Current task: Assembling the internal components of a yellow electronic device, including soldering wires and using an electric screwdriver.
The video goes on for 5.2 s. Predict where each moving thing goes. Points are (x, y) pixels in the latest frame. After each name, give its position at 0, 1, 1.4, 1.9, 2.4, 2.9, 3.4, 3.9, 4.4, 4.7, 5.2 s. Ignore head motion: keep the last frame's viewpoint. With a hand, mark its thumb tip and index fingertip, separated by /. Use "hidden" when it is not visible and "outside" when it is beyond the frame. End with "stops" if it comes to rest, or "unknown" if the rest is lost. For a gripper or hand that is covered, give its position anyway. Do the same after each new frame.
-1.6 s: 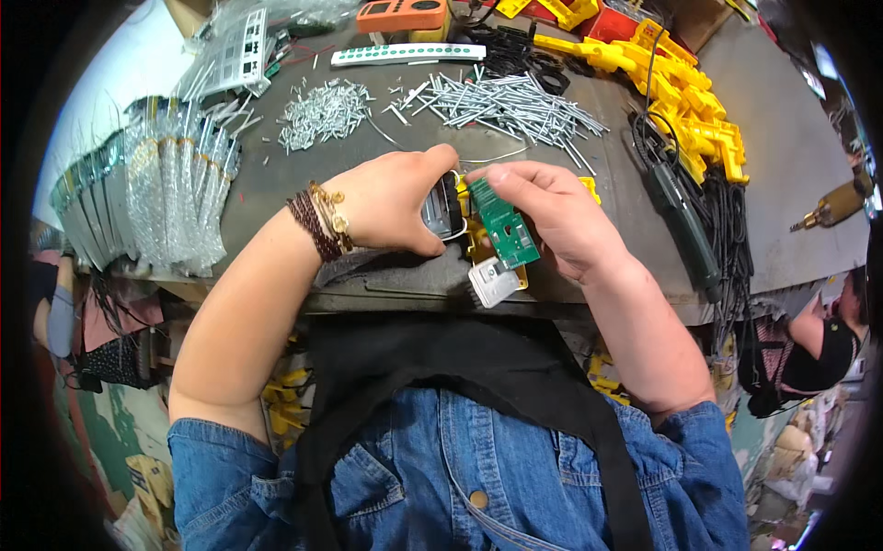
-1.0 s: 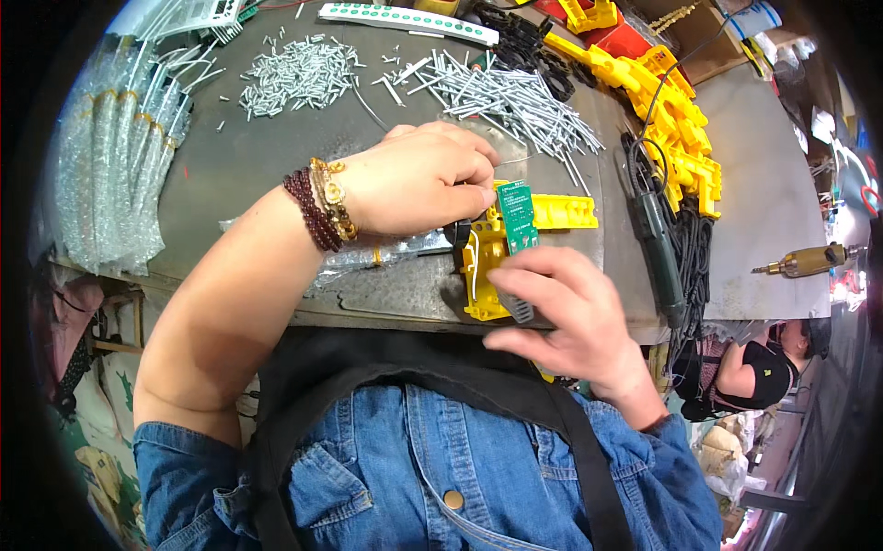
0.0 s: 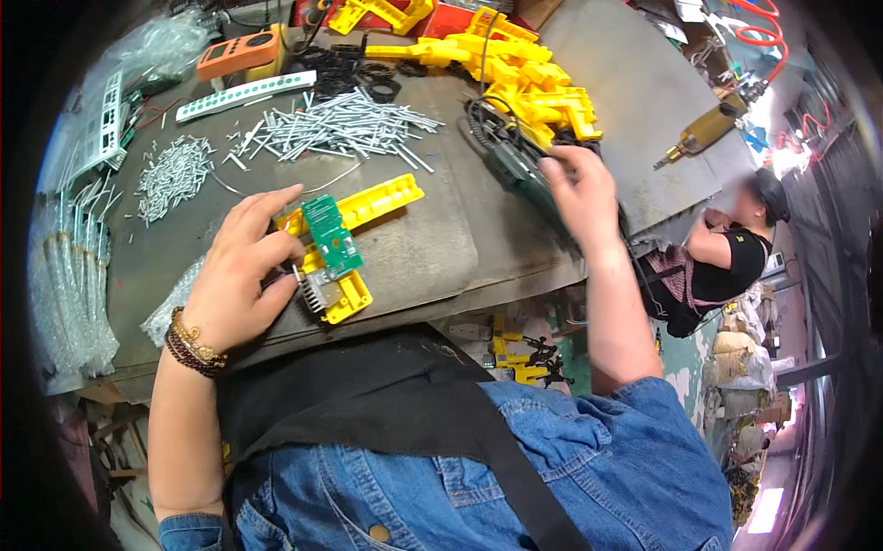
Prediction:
black power cord: (586, 172) (630, 116) (523, 124) (143, 288) (132, 246) (144, 238) (158, 215) (181, 197) stops
black and yellow soldering iron: hidden hidden hidden hidden hidden hidden (490, 126) (435, 161) (431, 161) (421, 163) (417, 164)
left hand: (282, 279)/(285, 261) (282, 278)/(292, 248) (389, 279)/(355, 157) (116, 196)/(113, 187) (275, 302)/(272, 265) (273, 314)/(265, 289) (277, 271)/(279, 258) (320, 239)/(317, 226) stops
right hand: (545, 165)/(551, 153) (632, 101)/(636, 102) (462, 163)/(465, 123) (342, 375)/(319, 356) (310, 198)/(328, 192) (318, 12)/(320, 4) (552, 94)/(516, 84) (481, 111)/(455, 116) (460, 112)/(447, 113) (446, 115)/(437, 127) (440, 119)/(429, 132)

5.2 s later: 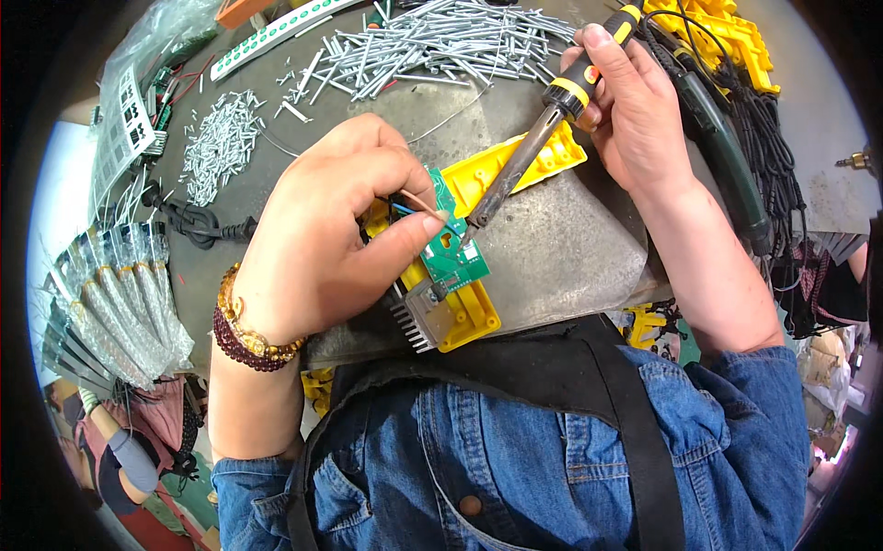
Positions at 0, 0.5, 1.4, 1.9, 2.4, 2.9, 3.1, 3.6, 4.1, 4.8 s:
black power cord: (199, 225) (198, 223) (184, 231) (143, 279) (157, 291) (169, 273) stops
black and yellow soldering iron: (566, 98) (566, 94) (632, 75) (642, 182) (651, 181) (644, 177) (643, 185) (647, 180) (633, 177) (697, 162)
left hand: (422, 226)/(413, 206) (427, 231)/(415, 211) (417, 214)/(413, 183) (383, 214)/(383, 196) (397, 227)/(398, 207) (403, 201)/(392, 194) (403, 201)/(393, 194) (402, 208)/(394, 199) (407, 203)/(392, 190) (415, 204)/(401, 188)
right hand: (598, 34)/(579, 50) (606, 31)/(575, 38) (676, 25)/(640, 24) (766, 159)/(715, 103) (764, 173)/(727, 117) (746, 162)/(720, 118) (744, 169)/(726, 127) (743, 161)/(723, 139) (717, 146)/(700, 139) (781, 149)/(741, 114)

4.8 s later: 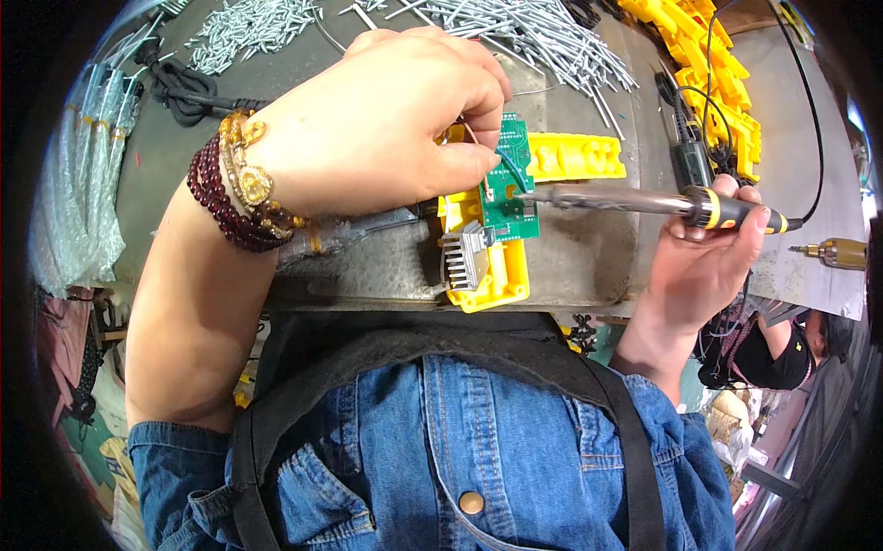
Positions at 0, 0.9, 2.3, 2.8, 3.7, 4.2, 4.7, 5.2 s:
green circuit board with heat sink: (508, 179) (508, 179) (477, 188) (487, 209) (487, 209) (497, 184) stops
black power cord: (186, 91) (201, 45) (218, 49) stops
black and yellow soldering iron: (701, 208) (662, 196) (650, 161) (656, 171) (659, 183) (664, 185) (664, 186) (655, 185)
left hand: (471, 153)/(461, 132) (402, 106)/(381, 93) (411, 151)/(404, 134) (409, 218)/(389, 180) (449, 320)/(451, 201) (425, 310)/(437, 253) (419, 212)/(446, 189) (450, 222)/(453, 206)
right hand: (768, 218)/(746, 186) (716, 179)/(694, 163) (719, 179)/(695, 153) (719, 180)/(695, 158) (716, 179)/(687, 158) (722, 180)/(695, 155) (725, 182)/(699, 165) (724, 179)/(694, 148)

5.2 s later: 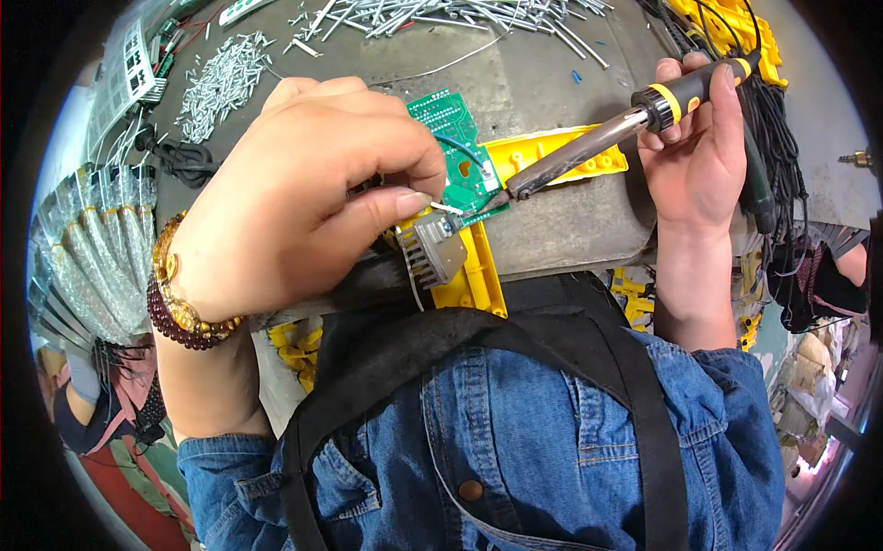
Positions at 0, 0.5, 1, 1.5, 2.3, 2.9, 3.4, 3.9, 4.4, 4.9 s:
black and yellow soldering iron: (657, 107) (643, 113) (637, 111) (640, 114) (619, 105) (628, 106) (621, 105) (637, 104) (662, 95) (672, 97)
left hand: (410, 206)/(408, 191) (416, 200)/(416, 186) (415, 201)/(416, 188) (419, 206)/(416, 190) (413, 208)/(407, 192) (417, 209)/(412, 194) (407, 211)/(426, 198) (408, 213)/(426, 200) (354, 256)/(389, 205) (418, 209)/(419, 185)
right hand: (731, 79)/(685, 53) (731, 84)/(684, 56) (717, 76)/(674, 51) (714, 76)/(676, 57) (679, 60)/(655, 50) (691, 62)/(663, 53) (684, 61)/(657, 56) (709, 67)/(667, 49) (725, 73)/(687, 54) (737, 80)/(702, 60)

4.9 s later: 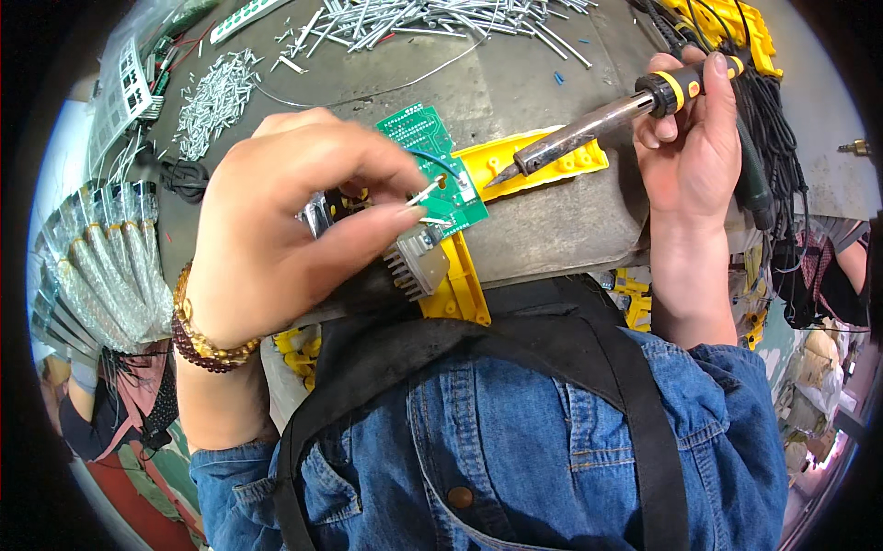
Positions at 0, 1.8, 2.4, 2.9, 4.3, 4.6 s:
green circuit board with heat sink: (436, 171) (436, 171) (436, 171) (440, 179) (402, 151) (402, 151)
bubble-wrapped metal heating element: (317, 215) (317, 215) (317, 215) (317, 215) (277, 216) (283, 226)
black and yellow soldering iron: (660, 94) (621, 95) (644, 92) hidden hidden hidden
left hand: (395, 223)/(394, 200) (428, 218)/(419, 200) (427, 213)/(417, 199) (432, 218)/(419, 210) (288, 243)/(270, 202) (297, 249)/(287, 211)
right hand: (727, 72)/(688, 53) (683, 55)/(646, 45) (699, 60)/(663, 50) unknown

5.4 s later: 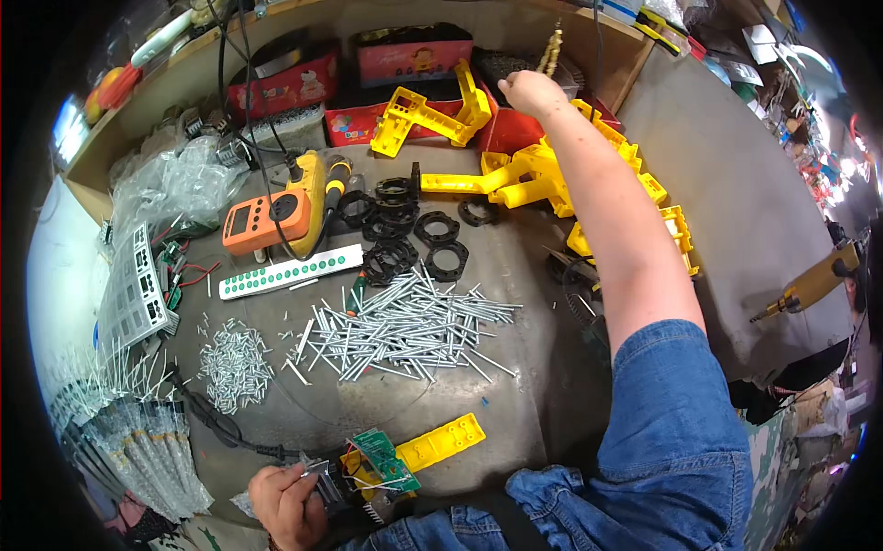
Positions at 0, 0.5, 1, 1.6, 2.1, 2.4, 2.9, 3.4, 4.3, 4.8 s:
black plastic ring: hidden hidden (474, 107) (310, 436) (295, 428) (295, 433) (295, 435) (293, 433) (287, 440) (288, 439)
left hand: (309, 493)/(309, 481) (308, 492)/(308, 483) (322, 510)/(298, 470) (267, 420)/(311, 380) (248, 412)/(295, 374) (253, 426)/(301, 382) (254, 435)/(303, 386) (253, 435)/(300, 386) (249, 444)/(297, 391) (251, 448)/(299, 396)
right hand: (506, 82)/(511, 82) (492, 91)/(493, 86) (514, 100)/(492, 69) (472, 170)/(477, 157) (509, 99)/(521, 95) (467, 102)/(511, 105) (505, 74)/(521, 98) (509, 74)/(525, 88) (489, 88)/(508, 92) (472, 60)/(497, 68)

